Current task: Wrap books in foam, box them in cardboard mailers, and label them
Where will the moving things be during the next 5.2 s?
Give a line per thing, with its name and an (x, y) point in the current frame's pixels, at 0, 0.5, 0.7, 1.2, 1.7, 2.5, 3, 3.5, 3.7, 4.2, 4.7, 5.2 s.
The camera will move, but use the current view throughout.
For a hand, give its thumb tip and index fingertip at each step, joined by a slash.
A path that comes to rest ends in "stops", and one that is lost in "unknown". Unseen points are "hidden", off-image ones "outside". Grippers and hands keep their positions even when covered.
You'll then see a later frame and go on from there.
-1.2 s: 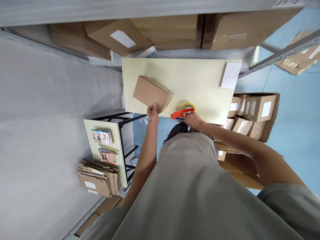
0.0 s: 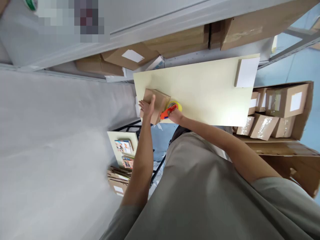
small cardboard mailer box: (155, 105) (150, 103) (149, 100) (143, 98) (149, 99) (121, 106) (146, 98) (157, 102) (163, 100) (171, 102) (171, 103) (179, 90)
orange and blue tape dispenser: (170, 111) (178, 100) (182, 94) (172, 105) (182, 94) (145, 17) outside outside stops
left hand: (156, 96)/(143, 95) (161, 98)/(145, 90) (163, 100)/(151, 86) (160, 108)/(162, 99) (164, 113)/(169, 102) (153, 58)/(122, 19) (158, 84)/(154, 72) (157, 84)/(150, 81) (151, 88)/(145, 86) (160, 108)/(158, 103) (163, 105)/(162, 107) (169, 107)/(168, 102)

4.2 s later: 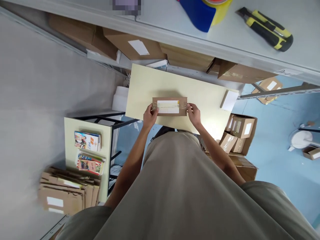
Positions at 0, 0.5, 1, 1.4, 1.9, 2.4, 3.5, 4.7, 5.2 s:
small cardboard mailer box: (170, 106) (169, 107) (179, 98) stops
white adhesive label: (230, 101) (230, 101) (230, 101) (230, 101) (230, 101) (230, 101) (233, 98) (240, 90) (240, 88)
left hand: (157, 108)/(155, 103) (161, 107)/(158, 108) (165, 110)/(165, 105) (157, 105)/(161, 100) (186, 118)/(188, 120) (209, 123)/(209, 124) (218, 120)/(219, 121) (225, 106)/(226, 96) (228, 104)/(229, 93)
right hand: (189, 103)/(185, 104) (183, 105)/(184, 105) (192, 112)/(192, 105) (198, 118)/(198, 111) (215, 119)/(217, 113) (221, 109)/(226, 95) (229, 104)/(225, 104) (243, 80)/(239, 82) (244, 79)/(239, 82)

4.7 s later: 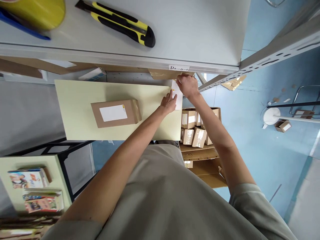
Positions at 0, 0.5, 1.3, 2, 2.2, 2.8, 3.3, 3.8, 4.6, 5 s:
white adhesive label: (177, 90) (176, 89) (187, 100) (111, 134) (86, 142) (24, 178) (40, 145) (42, 151) (60, 140) (72, 138)
label backing paper: hidden hidden hidden hidden hidden outside (51, 133) outside hidden hidden
left hand: (177, 106)/(177, 96) (177, 105)/(177, 93) (179, 105)/(176, 96) (100, 152)/(107, 152) (86, 155)/(95, 155) (37, 171)/(47, 170) (45, 137)/(50, 139) outside/(8, 113) (48, 141)/(64, 137) (52, 144)/(67, 140)
right hand: (176, 78)/(177, 81) (177, 78)/(177, 81) (190, 99)/(189, 100) (116, 125)/(127, 123) (100, 130)/(106, 124) (26, 174)/(37, 170) (50, 146)/(64, 144) (50, 152)/(68, 149) (71, 153)/(75, 149) (99, 131)/(108, 128)

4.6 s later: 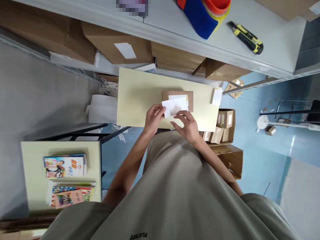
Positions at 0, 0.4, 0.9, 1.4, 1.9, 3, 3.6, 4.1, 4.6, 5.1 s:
white adhesive label: (174, 107) (176, 108) (179, 111) (179, 110) (177, 101) stops
left hand: (166, 107)/(161, 109) (170, 109)/(165, 111) (175, 112)/(170, 114) (174, 110)/(168, 113) (169, 99)/(167, 101) (167, 98)/(167, 100) (167, 98)/(167, 100) (167, 98)/(167, 100) (167, 99)/(167, 100) (167, 100)/(164, 98)
right hand: (172, 120)/(173, 118) (191, 105)/(189, 106) (191, 108)/(189, 110) (190, 108)/(189, 111) (187, 100)/(187, 104) (185, 101)/(185, 103) (187, 101)/(185, 101) (181, 107)/(178, 102) (177, 103)/(174, 97) (174, 104)/(169, 96)

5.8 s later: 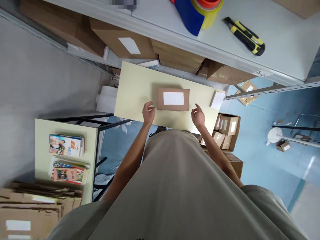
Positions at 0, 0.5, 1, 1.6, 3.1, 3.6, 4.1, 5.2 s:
small cardboard mailer box: (173, 99) (174, 100) (173, 106) (171, 111) (221, 137) (222, 123) (222, 123) hidden
white adhesive label: (174, 98) (175, 93) hidden hidden (235, 139) (237, 127) hidden hidden
left hand: (155, 108)/(153, 101) (159, 109)/(158, 105) (159, 105)/(157, 105) (163, 111)/(160, 108) (226, 133)/(230, 129) (222, 126)/(224, 123) (195, 134)/(202, 129) (77, 203)/(67, 198)
right hand: (193, 109)/(195, 103) (188, 107)/(188, 105) (186, 106)/(187, 108) (183, 112)/(185, 112) (229, 152)/(222, 150) (221, 142)/(215, 142) (221, 135)/(216, 131) (41, 201)/(59, 187)

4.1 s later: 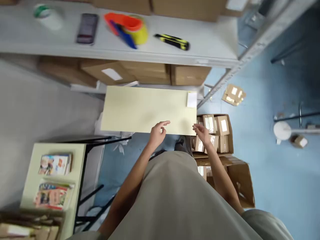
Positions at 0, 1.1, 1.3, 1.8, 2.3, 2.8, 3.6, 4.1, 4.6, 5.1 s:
strip of old tape with paper: (20, 235) (20, 235) (20, 235) (20, 235) (20, 235) (20, 235) (16, 234) outside outside outside
left hand: (164, 129)/(170, 123) (47, 227)/(39, 221) (34, 226)/(27, 222) (32, 215)/(36, 212) outside/(24, 239) (37, 239)/(35, 236) (40, 233)/(35, 234) (42, 232)/(38, 233) (42, 232)/(40, 231) (27, 238)/(30, 236)
right hand: (193, 127)/(192, 126) (4, 218)/(30, 205) outside/(23, 213) (22, 210)/(34, 205) (31, 228)/(31, 229) (35, 233)/(42, 231) (33, 229)/(38, 228) (2, 233)/(14, 226) unknown

